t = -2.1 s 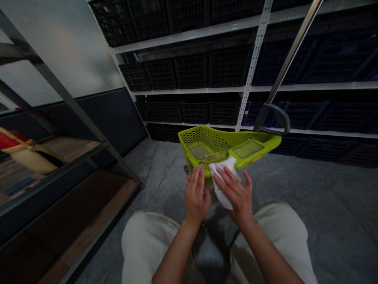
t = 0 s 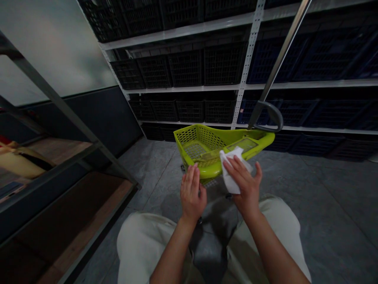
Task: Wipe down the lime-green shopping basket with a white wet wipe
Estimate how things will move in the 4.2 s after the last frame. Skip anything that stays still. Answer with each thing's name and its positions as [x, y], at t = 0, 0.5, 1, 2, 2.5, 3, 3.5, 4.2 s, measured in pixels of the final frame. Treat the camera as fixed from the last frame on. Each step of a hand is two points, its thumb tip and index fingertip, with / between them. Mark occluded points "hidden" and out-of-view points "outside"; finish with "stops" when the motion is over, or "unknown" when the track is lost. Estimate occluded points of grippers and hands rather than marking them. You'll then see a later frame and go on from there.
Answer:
white wet wipe: [234, 167] [239, 168] [235, 172] [233, 167] [235, 165] [233, 167] [231, 171] [223, 177]
right hand: [230, 179]/[222, 164] [234, 178]/[230, 162] [232, 180]/[228, 165] [230, 175]/[223, 161] [233, 175]/[223, 162] [232, 177]/[222, 161] [229, 181]/[223, 165] [221, 185]/[214, 170]

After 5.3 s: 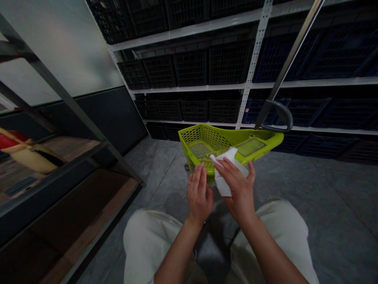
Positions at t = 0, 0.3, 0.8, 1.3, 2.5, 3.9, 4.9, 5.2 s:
white wet wipe: [227, 171] [229, 172] [218, 176] [233, 170] [239, 168] [217, 180] [232, 167] [225, 173]
right hand: [223, 180]/[214, 164] [232, 178]/[219, 165] [217, 185]/[205, 171] [230, 178]/[220, 164] [238, 176]/[231, 161] [218, 189]/[208, 174] [234, 177]/[220, 161] [227, 180]/[214, 167]

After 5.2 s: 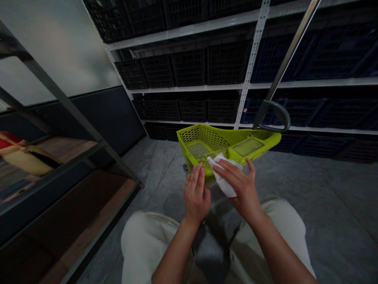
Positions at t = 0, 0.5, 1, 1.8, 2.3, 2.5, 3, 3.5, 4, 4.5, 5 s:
white wet wipe: [224, 174] [218, 178] [217, 181] [232, 173] [228, 171] [220, 174] [223, 176] [224, 177] [218, 179] stops
right hand: [227, 180]/[213, 167] [218, 188]/[208, 174] [218, 192]/[207, 179] [227, 180]/[219, 165] [226, 177]/[216, 163] [220, 181]/[209, 169] [224, 182]/[213, 169] [225, 185]/[216, 172] [219, 190]/[210, 178] [221, 190]/[211, 178] [219, 190]/[208, 177]

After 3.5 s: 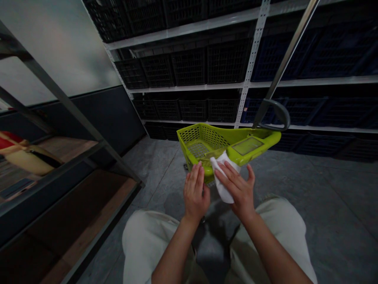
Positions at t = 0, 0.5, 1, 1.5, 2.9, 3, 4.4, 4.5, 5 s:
white wet wipe: [224, 176] [218, 178] [219, 178] [217, 178] [227, 168] [218, 176] [228, 179] [213, 182] [214, 179]
right hand: [225, 184]/[216, 171] [220, 189]/[210, 177] [221, 189]/[211, 177] [219, 189]/[208, 175] [231, 175]/[219, 161] [218, 183]/[207, 169] [226, 186]/[221, 172] [216, 193]/[207, 180] [214, 188]/[205, 174]

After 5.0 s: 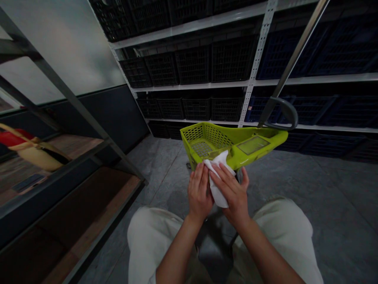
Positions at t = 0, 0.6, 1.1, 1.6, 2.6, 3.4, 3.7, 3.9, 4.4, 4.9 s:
white wet wipe: [220, 178] [231, 170] [231, 170] [232, 170] [256, 159] [246, 154] [226, 165] [247, 158] [247, 162] [246, 164]
lime-green wheeled shopping basket: [221, 148] [221, 149] [220, 148] [221, 148] [213, 149] stops
left hand: [209, 184]/[206, 167] [205, 184]/[207, 167] [204, 183]/[206, 166] [204, 183]/[205, 166] [199, 183]/[202, 158] [208, 183]/[209, 162] [209, 183]/[210, 162] [209, 183]/[210, 161] [208, 186]/[212, 162] [209, 190]/[211, 164]
right hand: [219, 187]/[210, 173] [234, 177]/[222, 165] [232, 178]/[219, 163] [231, 177]/[220, 165] [254, 163]/[248, 152] [251, 170]/[237, 149] [234, 180]/[216, 159] [248, 169]/[240, 151] [244, 171]/[245, 156] [242, 174]/[242, 160]

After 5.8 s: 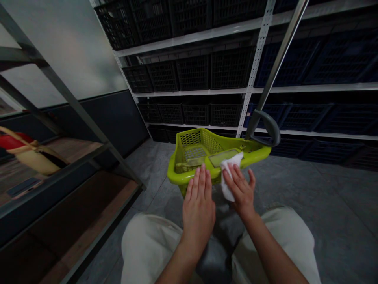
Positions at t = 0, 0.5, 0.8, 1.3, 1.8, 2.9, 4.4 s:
white wet wipe: [230, 175] [233, 175] [223, 179] [229, 176] [221, 178] [242, 171] [257, 175]
lime-green wheeled shopping basket: [210, 156] [211, 157] [210, 157] [210, 157] [210, 157] [211, 157] [216, 163]
right hand: [229, 185]/[225, 172] [231, 185]/[226, 171] [223, 188]/[218, 174] [227, 185]/[222, 171] [221, 188]/[215, 174] [238, 180]/[237, 166] [251, 184]/[252, 167]

